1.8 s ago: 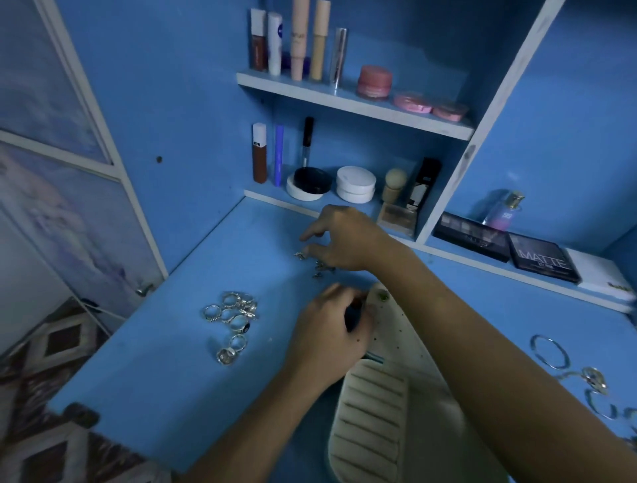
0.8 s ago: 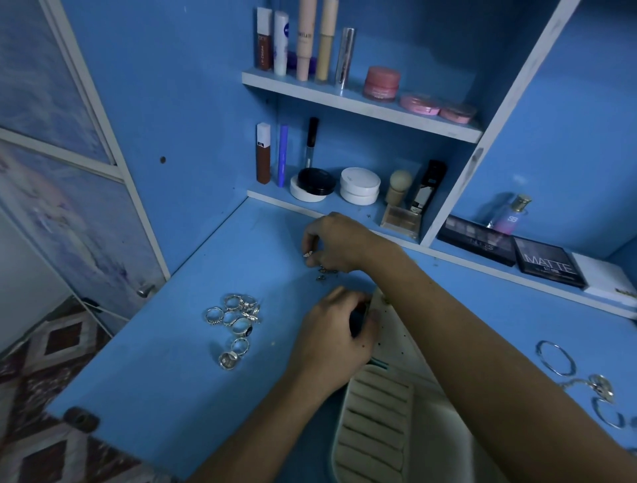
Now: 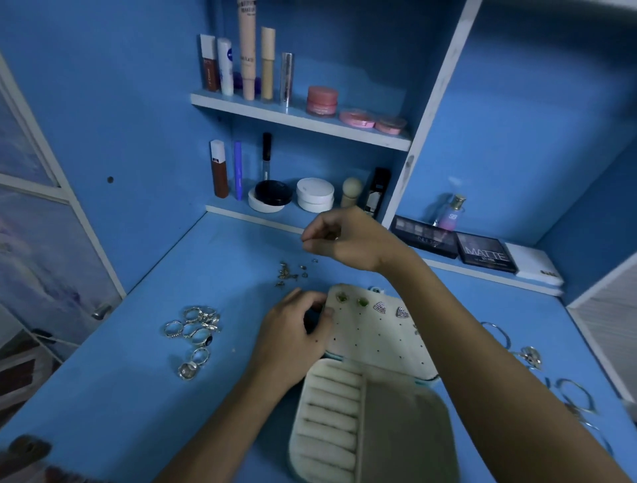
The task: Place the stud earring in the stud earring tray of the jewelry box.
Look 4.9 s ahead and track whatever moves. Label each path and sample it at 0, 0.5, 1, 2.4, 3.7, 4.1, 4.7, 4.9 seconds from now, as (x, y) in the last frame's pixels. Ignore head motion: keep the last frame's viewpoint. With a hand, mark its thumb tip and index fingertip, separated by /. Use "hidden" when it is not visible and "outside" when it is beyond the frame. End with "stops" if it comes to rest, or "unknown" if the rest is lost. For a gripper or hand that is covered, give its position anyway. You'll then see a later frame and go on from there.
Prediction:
gold butterfly stud earring: (304, 240) (379, 273) (414, 322) (420, 340) (412, 335) (410, 333) stops
left hand: (329, 308)/(333, 305) (327, 309)/(330, 303) (327, 309)/(331, 302) (332, 307)/(343, 294) (334, 308)/(336, 293) (334, 309)/(338, 294) (334, 300)/(337, 289) (329, 269)/(337, 261)
right hand: (306, 244)/(304, 242) (376, 287)/(382, 285) (418, 323)/(415, 321) (421, 337)/(428, 338) (413, 327)/(436, 331) (411, 321)/(451, 277) (406, 317)/(427, 294) (404, 316)/(426, 295)

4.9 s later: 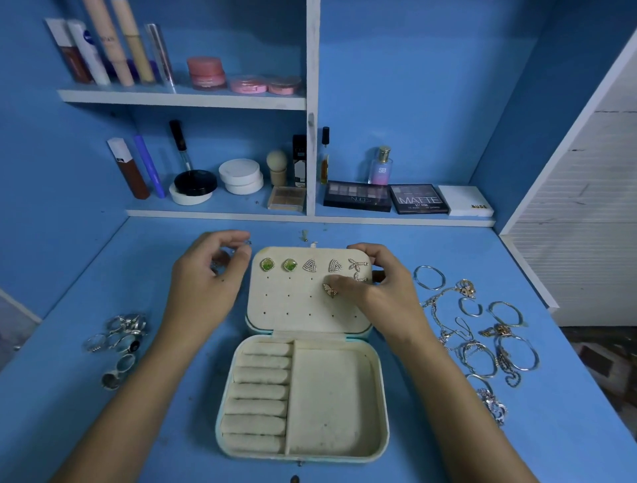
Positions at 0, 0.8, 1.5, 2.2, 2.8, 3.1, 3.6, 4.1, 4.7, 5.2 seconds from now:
cream hinged stud earring tray of the jewelry box: (309, 291) (310, 291) (310, 290) (310, 295) (305, 335) (303, 354) (301, 363) (301, 365) stops
tiny earring back: hidden hidden hidden hidden (304, 245) (315, 271) (325, 325) (337, 342) (339, 359) hidden
left hand: (244, 247)/(250, 237) (311, 240)/(317, 239) (304, 222)/(304, 224) (280, 215)/(290, 213) (294, 248)/(303, 246) (310, 269)/(316, 266) (321, 324)/(329, 321) (335, 341)/(339, 340) (340, 354)/(342, 354) (340, 357)/(344, 357)
right hand: (327, 276)/(347, 251) (327, 276)/(347, 252) (327, 276)/(349, 251) (331, 289)/(359, 248) (343, 340)/(351, 323) (352, 360)/(347, 352) (342, 366)/(348, 357) stops

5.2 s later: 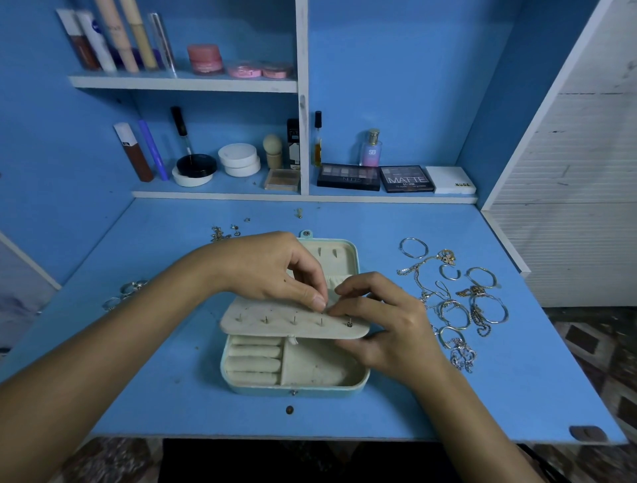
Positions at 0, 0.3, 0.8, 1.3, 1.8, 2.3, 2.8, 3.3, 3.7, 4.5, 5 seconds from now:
cream hinged stud earring tray of the jewelry box: (294, 318) (293, 318) (295, 319) (294, 320) (293, 321) (293, 321) (298, 290) (300, 262) (302, 253) (303, 260) (303, 260)
left hand: (327, 305)/(331, 305) (329, 307)/(330, 307) (325, 303)/(329, 305) (323, 308)/(329, 309) (318, 315)/(326, 313) (320, 311)/(326, 313) (299, 246)/(314, 248) (239, 228)/(255, 224) (234, 241)/(249, 240) (247, 249)/(255, 245) (208, 229)/(209, 231)
right hand: (327, 317)/(331, 308) (327, 315)/(331, 308) (331, 316)/(338, 312) (328, 316)/(338, 312) (327, 319)/(338, 312) (327, 318)/(338, 311) (331, 295)/(339, 288) (328, 260)/(337, 242) (353, 226)/(344, 225) (359, 238)/(341, 229) (360, 239)/(344, 231)

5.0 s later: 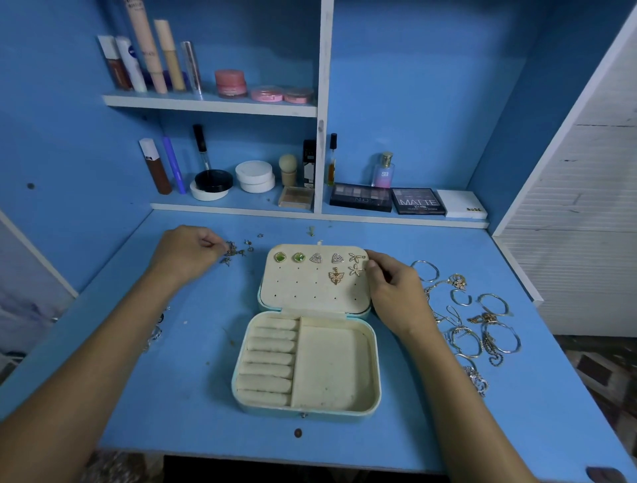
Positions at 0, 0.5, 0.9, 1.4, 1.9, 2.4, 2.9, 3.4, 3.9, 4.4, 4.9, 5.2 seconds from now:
gold butterfly stud earring: (232, 250) (232, 251) (231, 250) (230, 236) (252, 219) (268, 234) (283, 254) (296, 269) (304, 276) (310, 277) (312, 280) (316, 278)
left hand: (223, 244)/(223, 246) (235, 250)/(228, 250) (235, 249)/(229, 247) (230, 234)/(226, 233) (243, 222)/(236, 218) (267, 240)/(255, 232) (282, 254)/(285, 245) (291, 271)/(303, 256) (298, 281)/(308, 270) (305, 281)/(315, 268) (311, 274)/(318, 266) (315, 274)/(320, 267)

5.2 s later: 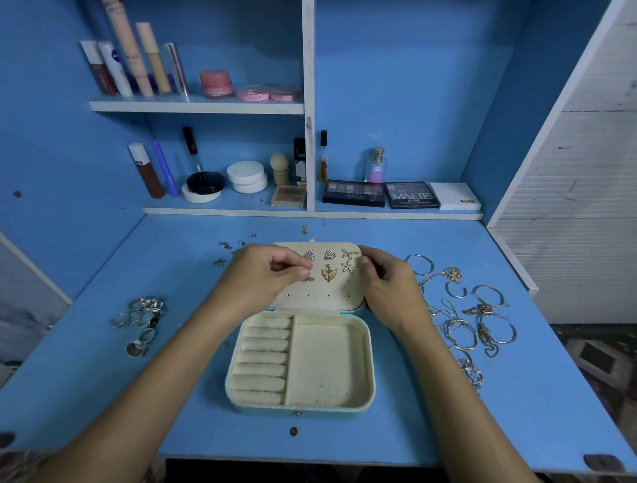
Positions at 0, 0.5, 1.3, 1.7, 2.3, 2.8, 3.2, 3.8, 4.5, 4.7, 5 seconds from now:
left hand: (307, 272)/(312, 265) (311, 269)/(303, 261) (316, 266)/(306, 257) (307, 246)/(299, 229) (313, 259)/(306, 239) (310, 260)/(300, 244) stops
right hand: (365, 256)/(352, 248) (365, 256)/(352, 247) (363, 256)/(350, 248) (365, 257)/(351, 248) (363, 256)/(351, 247) (364, 254)/(348, 251) (347, 224)/(342, 222) (321, 214)/(330, 224) (329, 217)/(325, 224) (332, 219)/(323, 219) (339, 217)/(330, 217)

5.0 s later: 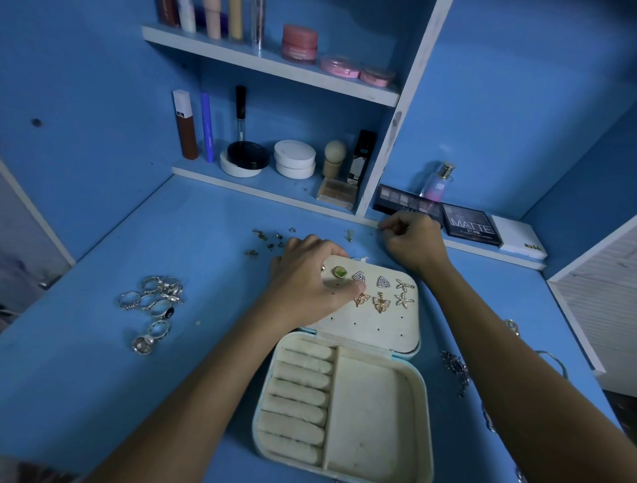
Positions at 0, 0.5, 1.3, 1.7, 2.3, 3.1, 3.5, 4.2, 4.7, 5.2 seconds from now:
cream hinged stud earring tray of the jewelry box: (363, 304) (363, 305) (366, 300) (378, 313) (384, 382) (374, 387) (374, 386) (373, 389) (372, 390) (373, 395)
gold butterfly stud earring: (361, 299) (361, 299) (364, 297) (372, 311) hidden hidden hidden hidden hidden hidden
tiny earring back: hidden hidden (405, 232) (418, 242) (399, 284) (382, 314) (379, 319) (365, 360) (362, 368) hidden
left hand: (364, 277)/(349, 255) (364, 278)/(349, 255) (372, 280)/(356, 250) (384, 299)/(358, 260) (358, 354)/(336, 367) (349, 371)/(332, 373) (348, 369)/(331, 373) (348, 369)/(330, 371) (349, 370)/(330, 370) (352, 372)/(335, 372)
right hand: (391, 232)/(380, 229) (379, 228)/(374, 232) (417, 238)/(406, 232) (429, 242)/(422, 238) (407, 288)/(401, 285) (388, 315)/(384, 321) (386, 324)/(384, 325) (370, 360)/(369, 358) (368, 368)/(366, 367) (366, 374)/(360, 361)

